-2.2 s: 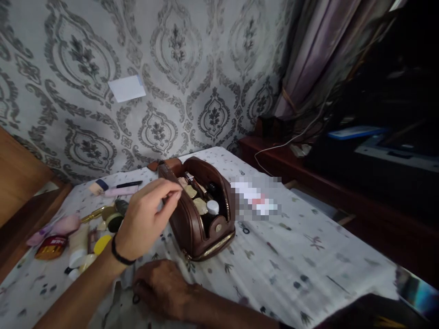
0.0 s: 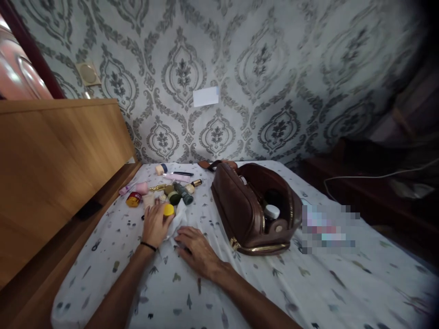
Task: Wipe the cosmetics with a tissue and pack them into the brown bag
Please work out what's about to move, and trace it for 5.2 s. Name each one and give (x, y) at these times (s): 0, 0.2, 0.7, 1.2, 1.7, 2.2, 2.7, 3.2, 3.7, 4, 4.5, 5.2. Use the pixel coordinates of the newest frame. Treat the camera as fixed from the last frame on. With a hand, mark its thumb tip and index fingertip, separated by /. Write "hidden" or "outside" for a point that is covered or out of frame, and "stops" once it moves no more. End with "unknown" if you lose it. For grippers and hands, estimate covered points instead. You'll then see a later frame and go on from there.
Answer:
small jar with yellow lid: (168, 211) (167, 209) (187, 227) (193, 226) (199, 219) (195, 224) (189, 229) (193, 223) (188, 226) (188, 227) (185, 224) (190, 225)
white tissue: (178, 219) (178, 219) (180, 224) (182, 229) (183, 234) (196, 229) (177, 227) (186, 224) (185, 234) (179, 234) (176, 230) (181, 234)
left hand: (171, 213)/(169, 205) (169, 212)/(167, 202) (181, 230)/(187, 216) (186, 234)/(186, 216) (184, 230)/(181, 232) (189, 234)/(190, 220) (175, 221)/(178, 216) (185, 232)/(184, 211) (188, 234)/(184, 224) (183, 227)/(183, 228) (180, 220)/(177, 239) (181, 234)/(186, 227)
right hand: (177, 250)/(172, 242) (179, 246)/(174, 239) (180, 233)/(184, 218) (183, 233)/(187, 219) (195, 219)/(200, 215) (192, 232)/(192, 223) (189, 230)/(188, 224) (199, 216)/(194, 218) (191, 220)/(189, 228) (189, 224)/(187, 224) (183, 234)/(186, 218) (189, 223)/(188, 215)

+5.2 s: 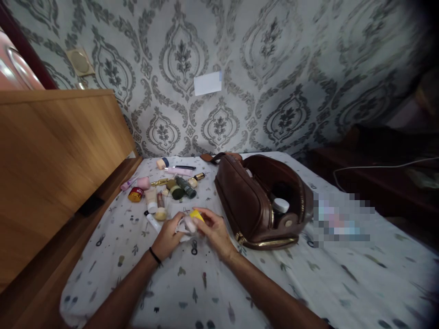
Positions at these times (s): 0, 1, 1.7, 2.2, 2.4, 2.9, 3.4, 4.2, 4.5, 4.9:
small jar with yellow lid: (193, 220) (195, 226) (195, 227) (196, 230) (197, 230) (233, 209) (303, 185) (281, 187) (275, 192) (279, 195)
white tissue: (185, 229) hidden hidden hidden hidden hidden hidden hidden (188, 220) (188, 220)
left hand: (184, 229)/(189, 222) (191, 231)/(192, 217) (192, 229)/(193, 220) (193, 233)/(193, 221) (193, 236)/(193, 222) (221, 215)/(218, 197) (288, 189)/(284, 175) (270, 196)/(267, 182) (261, 199)/(260, 185) unknown
right hand: (192, 219)/(191, 210) (189, 236)/(190, 209) (212, 239)/(211, 220) (274, 214)/(273, 204) (275, 218)/(274, 213) (286, 225)/(280, 213) (288, 228)/(282, 216) (287, 228)/(283, 227) stops

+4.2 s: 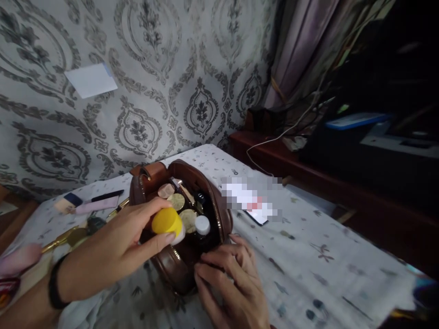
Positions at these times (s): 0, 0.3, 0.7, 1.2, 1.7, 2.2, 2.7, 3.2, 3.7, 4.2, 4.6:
small jar with yellow lid: (169, 225) (169, 229) (175, 232) (181, 237) (188, 241) (195, 245) (194, 248) (189, 248) (185, 249) stops
right hand: (201, 267)/(194, 272) (201, 268)/(197, 273) (202, 269)/(196, 274) (203, 269)/(197, 274) (218, 271)/(209, 269) (222, 271)/(212, 273) (222, 273)/(214, 278) (220, 276)/(210, 284) (217, 277)/(209, 288) (218, 278)/(210, 289) (217, 278)/(207, 286)

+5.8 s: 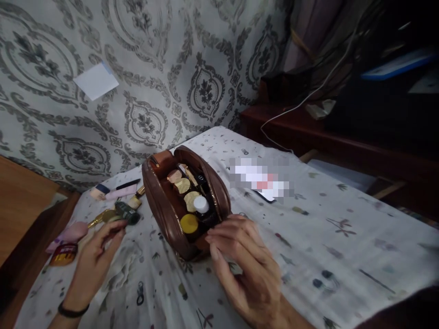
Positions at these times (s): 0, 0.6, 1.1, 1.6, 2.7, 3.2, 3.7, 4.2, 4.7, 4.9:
left hand: (124, 231)/(126, 223) (134, 251)/(138, 243) (136, 251)/(141, 241) (136, 254)/(140, 243) (136, 250)/(138, 241) (134, 250)/(136, 243) (130, 252)/(135, 244) (130, 253)/(135, 245) (133, 254)/(132, 245) (103, 242)/(110, 234)

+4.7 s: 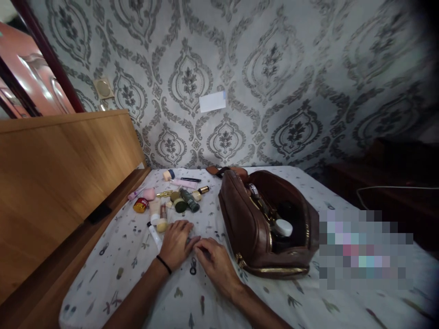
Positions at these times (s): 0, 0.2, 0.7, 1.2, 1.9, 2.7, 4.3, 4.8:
white tissue: hidden (176, 242) (176, 242) (176, 242) (176, 242) (177, 245) (179, 232) (185, 255)
slim beige tube with silver cap: hidden hidden hidden (171, 194) (187, 222) (189, 222) (192, 246) (198, 243)
left hand: (195, 234)/(194, 227) (179, 211)/(181, 209) (170, 203)/(166, 205) (166, 193)/(164, 198) (173, 216)/(169, 221) (180, 239)/(180, 240) (174, 207)/(183, 215) (190, 215)/(188, 217)
right hand: (197, 248)/(194, 254) (197, 249)/(193, 254) (196, 253)/(191, 254) (197, 252)/(192, 254) (206, 230)/(203, 223) (207, 231)/(203, 228) (193, 246)/(190, 249) (197, 244)/(195, 246)

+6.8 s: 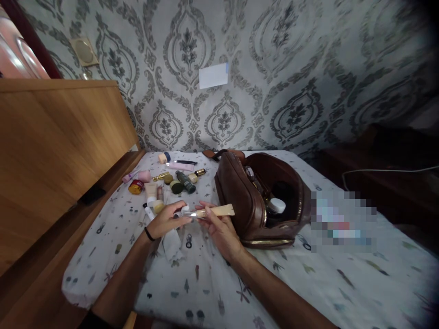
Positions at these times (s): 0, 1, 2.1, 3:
slim beige tube with silver cap: (210, 212) (203, 208) (194, 207) (193, 209)
left hand: (194, 218)/(187, 216) (185, 202)/(184, 205) (179, 201)/(175, 189) (179, 200)/(180, 202)
right hand: (207, 207)/(202, 204) (207, 207)/(203, 203) (205, 208)/(202, 208) (205, 209)/(203, 214)

